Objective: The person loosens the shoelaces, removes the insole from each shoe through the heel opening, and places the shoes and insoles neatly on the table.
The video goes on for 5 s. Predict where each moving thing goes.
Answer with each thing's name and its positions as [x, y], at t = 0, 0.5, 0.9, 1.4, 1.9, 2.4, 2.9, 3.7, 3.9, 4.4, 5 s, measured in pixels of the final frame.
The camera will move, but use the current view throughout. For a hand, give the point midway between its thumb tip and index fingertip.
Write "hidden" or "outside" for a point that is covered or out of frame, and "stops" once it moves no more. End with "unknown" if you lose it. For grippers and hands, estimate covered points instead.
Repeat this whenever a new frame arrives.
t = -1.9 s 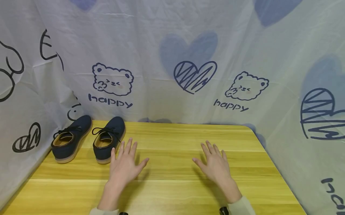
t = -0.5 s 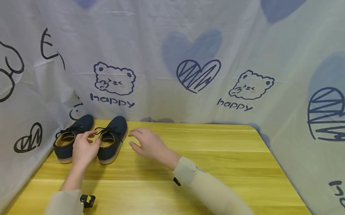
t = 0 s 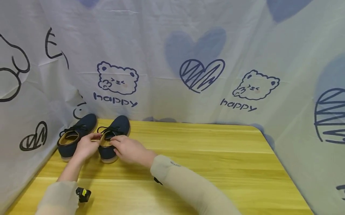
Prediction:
navy lace-up shoe: [114, 137] [115, 138] [119, 140] [127, 144] [138, 149] [153, 159] [169, 165] [176, 168] stops
left hand: [103, 136] [106, 137] [113, 140] [126, 145] [139, 152] [144, 147] [161, 158] [169, 162] stops
right hand: [114, 144] [113, 147] [120, 149] [134, 153] [150, 157] [168, 163] [184, 162] [187, 153] [183, 149] [176, 154] [177, 155]

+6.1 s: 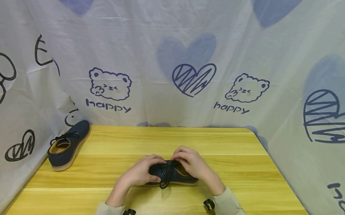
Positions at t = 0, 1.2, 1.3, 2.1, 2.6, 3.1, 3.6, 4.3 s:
right hand: [172, 157] [176, 152] [177, 152] [182, 147] [186, 145] [190, 142] [195, 141] [201, 138]

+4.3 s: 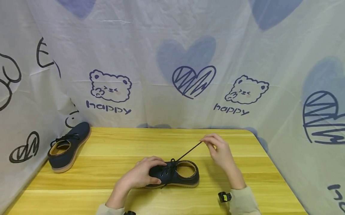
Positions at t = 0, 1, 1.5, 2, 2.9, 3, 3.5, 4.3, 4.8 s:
right hand: [201, 140] [208, 138] [210, 137] [217, 135] [211, 148] [210, 146] [199, 139] [177, 153] [170, 162]

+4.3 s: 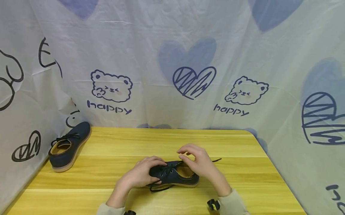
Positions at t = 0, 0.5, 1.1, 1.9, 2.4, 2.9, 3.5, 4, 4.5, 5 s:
right hand: [177, 153] [170, 162] [169, 163] [171, 160] [173, 158] [169, 161] [169, 162] [174, 156] [174, 155] [168, 161]

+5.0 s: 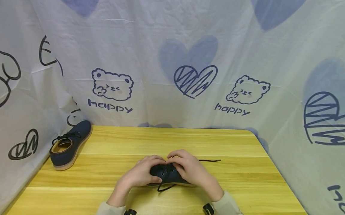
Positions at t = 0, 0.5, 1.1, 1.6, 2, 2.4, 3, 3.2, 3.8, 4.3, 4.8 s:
right hand: [169, 160] [169, 163] [174, 155] [180, 153] [179, 150] [172, 156] [171, 160] [173, 158] [181, 152] [181, 151] [174, 156]

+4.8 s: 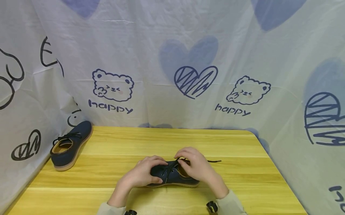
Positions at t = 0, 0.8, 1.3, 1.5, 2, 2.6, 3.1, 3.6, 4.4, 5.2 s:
left hand: [165, 169] [165, 169] [165, 169] [165, 169] [165, 169] [165, 169] [165, 169] [165, 169] [163, 159] [160, 154]
right hand: [175, 157] [174, 161] [180, 154] [183, 150] [192, 146] [193, 149] [183, 155] [182, 159] [185, 163] [174, 167]

